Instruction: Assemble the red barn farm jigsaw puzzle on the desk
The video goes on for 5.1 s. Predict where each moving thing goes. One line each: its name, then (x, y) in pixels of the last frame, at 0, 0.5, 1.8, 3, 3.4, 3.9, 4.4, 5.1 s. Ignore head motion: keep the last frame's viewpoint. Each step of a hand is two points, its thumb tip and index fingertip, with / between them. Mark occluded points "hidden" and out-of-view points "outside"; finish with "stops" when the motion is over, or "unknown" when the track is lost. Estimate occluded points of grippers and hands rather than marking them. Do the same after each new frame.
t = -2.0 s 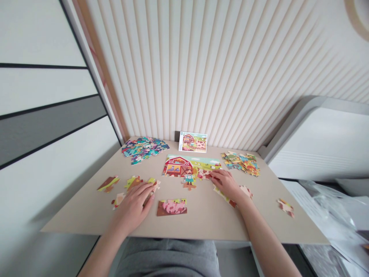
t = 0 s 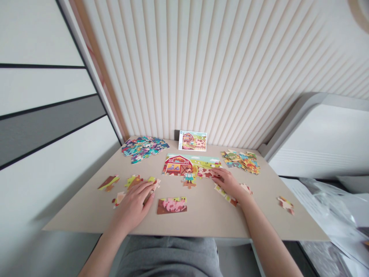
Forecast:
cow-patterned puzzle piece: (207, 173) (207, 173) (207, 173) (208, 174) (208, 174) (208, 173) (199, 167) (210, 171)
left hand: (154, 195)/(159, 184) (156, 194)/(162, 185) (204, 175)/(205, 171) (205, 176)/(206, 171) (208, 178)/(206, 171) (209, 178)/(206, 171) (200, 172)/(201, 163) (208, 180)/(209, 163)
right hand: (214, 178)/(210, 170) (215, 177)/(210, 168) (215, 179)/(206, 172) (215, 177)/(209, 173) (223, 174)/(216, 171) (220, 178)/(215, 175) (221, 173)/(216, 170) (212, 175)/(212, 165)

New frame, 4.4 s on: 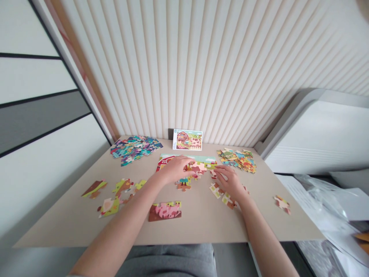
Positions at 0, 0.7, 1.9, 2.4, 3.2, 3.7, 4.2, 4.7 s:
cow-patterned puzzle piece: (194, 168) (205, 172) (205, 173) (211, 171) (208, 172) (203, 174) stops
left hand: (195, 174)/(196, 164) (204, 181)/(205, 163) (196, 177)/(197, 177) (176, 163)/(179, 164) (181, 168)/(184, 169) (189, 179)/(197, 174) (194, 178)/(201, 177) (191, 179)/(199, 175)
right hand: (217, 174)/(212, 171) (207, 177)/(207, 165) (211, 170)/(210, 168) (215, 169)/(214, 167) (214, 171)/(213, 168) (211, 172)/(209, 170) (209, 177)/(206, 175) (219, 173)/(214, 171)

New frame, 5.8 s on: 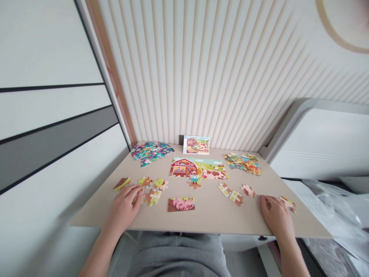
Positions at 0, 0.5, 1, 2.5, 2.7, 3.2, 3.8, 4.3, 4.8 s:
brown puzzle piece with white fence: (236, 198) (236, 198) (236, 198) (236, 208) (236, 209) stops
left hand: (141, 194)/(144, 188) (152, 205)/(159, 195) (149, 203)/(156, 193) (159, 213)/(168, 203) stops
right hand: (263, 200)/(262, 200) (210, 221)/(204, 210) (205, 211)/(202, 200) (242, 215)/(238, 203) (243, 216)/(239, 202) (243, 218)/(240, 204) (238, 186)/(234, 184) (242, 189)/(237, 187) (233, 191)/(231, 187)

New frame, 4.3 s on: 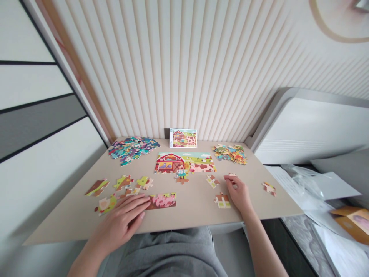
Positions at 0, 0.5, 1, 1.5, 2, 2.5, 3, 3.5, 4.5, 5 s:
farm reference picture card: (183, 138) (183, 138) (183, 138) (183, 138) (183, 138) (176, 141) (182, 137) (180, 141) (183, 144) (183, 144)
left hand: (142, 215)/(152, 202) (142, 215)/(152, 202) (145, 217)/(156, 204) (149, 216)/(159, 203) (149, 216)/(160, 201) (147, 217)/(159, 201) (148, 216)/(159, 195) (149, 215)/(159, 195) (120, 189)/(123, 177) (126, 186)/(127, 176)
right hand: (228, 179)/(224, 178) (220, 183)/(219, 178) (217, 185)/(214, 176) (219, 184)/(216, 179) (208, 157)/(206, 156) (190, 147)/(195, 145) (194, 143)/(199, 147) (192, 147)/(197, 149) (196, 148)/(197, 147) (177, 177)/(175, 179)

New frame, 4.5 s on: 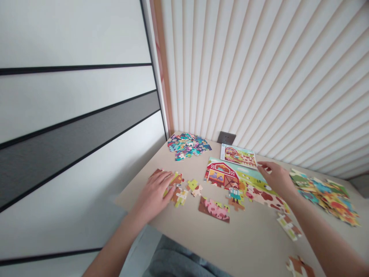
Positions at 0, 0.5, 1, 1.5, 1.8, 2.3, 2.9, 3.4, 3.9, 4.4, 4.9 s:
farm reference picture card: (239, 156) (239, 156) (239, 156) (239, 156) (239, 156) (239, 156) (239, 156) (239, 156) (238, 155) (239, 152) (243, 146)
green and brown puzzle piece: (176, 180) (176, 180) (188, 180) (228, 197) (235, 196) (233, 197) (224, 195) stops
left hand: (174, 188)/(178, 176) (177, 183)/(179, 173) (187, 181)/(187, 177) (214, 205)/(218, 193) (213, 209)/(219, 205) (215, 214)/(221, 212) stops
right hand: (259, 167)/(258, 164) (234, 202)/(229, 201) (228, 209)/(220, 199) (237, 199)/(230, 188) (241, 195)/(236, 188) (242, 194)/(234, 186) (230, 197)/(225, 190) (231, 201)/(226, 193) (251, 159)/(256, 155) (253, 150)/(255, 153) (261, 144)/(260, 147)

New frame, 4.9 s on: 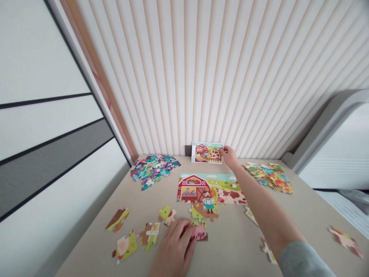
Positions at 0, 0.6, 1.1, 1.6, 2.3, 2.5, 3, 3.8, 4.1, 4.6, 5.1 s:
left hand: (191, 238)/(197, 230) (191, 238)/(197, 230) (191, 238)/(197, 230) (192, 238)/(198, 231) (192, 238)/(197, 231) (191, 238)/(198, 232) (192, 238)/(198, 232) (191, 236)/(196, 229) (191, 236)/(196, 222) stops
right hand: (220, 149)/(221, 151) (222, 146)/(223, 148) (220, 150)/(222, 148) (221, 154)/(223, 153) (221, 153)/(223, 151) (217, 173)/(215, 171) (204, 219)/(196, 207) (201, 217)/(194, 212) (201, 218)/(194, 210) (201, 221)/(194, 214) (205, 224)/(197, 219)

